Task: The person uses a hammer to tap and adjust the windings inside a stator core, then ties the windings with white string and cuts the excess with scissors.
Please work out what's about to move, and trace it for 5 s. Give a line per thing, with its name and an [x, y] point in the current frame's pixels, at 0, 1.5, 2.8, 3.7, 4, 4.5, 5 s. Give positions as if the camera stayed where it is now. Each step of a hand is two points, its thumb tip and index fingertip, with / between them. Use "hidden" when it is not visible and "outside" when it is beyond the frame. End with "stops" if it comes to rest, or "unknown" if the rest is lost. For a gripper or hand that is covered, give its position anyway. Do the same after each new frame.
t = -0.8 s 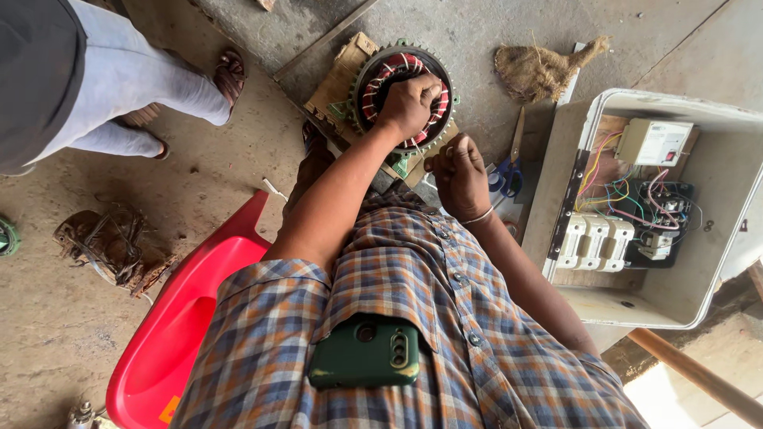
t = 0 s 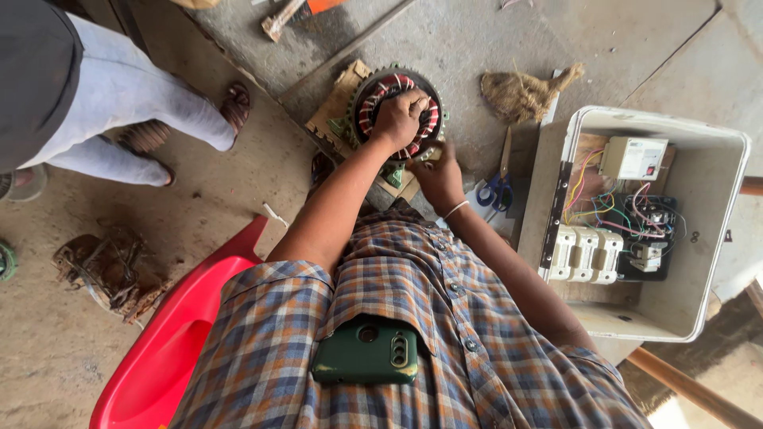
white string: hidden [425, 199] [426, 201] [427, 205] [407, 164] [422, 172] [437, 205]
left hand: [428, 95]/[429, 93] [412, 150]/[416, 145] [393, 151]/[411, 149] [409, 164]/[421, 162] [403, 144]/[413, 143] [407, 169]/[419, 167] [410, 153]/[404, 162]
right hand: [412, 159]/[427, 149] [417, 154]/[415, 155] [415, 159]/[414, 159] [415, 161]/[415, 160] [415, 178]/[417, 173] [422, 181]/[423, 185] [426, 163]/[435, 168]

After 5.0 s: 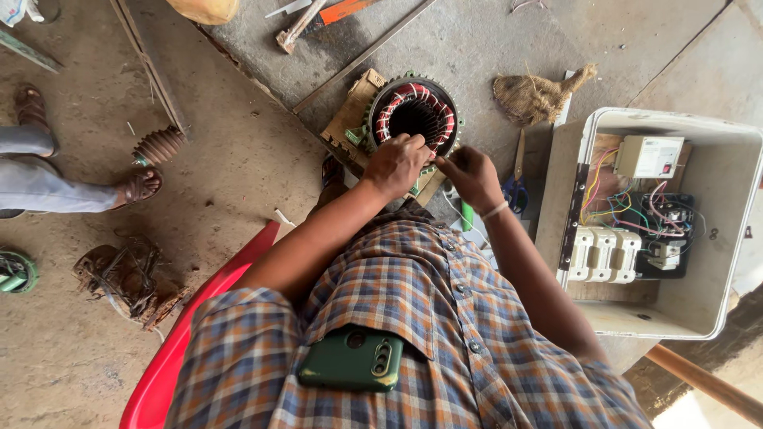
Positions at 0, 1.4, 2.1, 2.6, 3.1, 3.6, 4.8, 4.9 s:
blue-handled scissors: [516, 180] [516, 180] [516, 180] [516, 180] [518, 187] [433, 226] [418, 191] [430, 196]
white string: [451, 203] [431, 161] [412, 162] [426, 216] [451, 215] [457, 219] [464, 225] [477, 234]
left hand: [423, 152]/[417, 161] [431, 138]/[431, 119] [399, 131]/[390, 137] [406, 175]/[399, 179] [399, 165]/[402, 157] [405, 161]/[401, 166] stops
right hand: [438, 161]/[448, 166] [437, 163]/[439, 158] [429, 179]/[430, 182] [471, 207]/[471, 203] [503, 199]/[516, 192] [453, 249]/[438, 240] [434, 214]/[409, 213] [442, 222]/[422, 212]

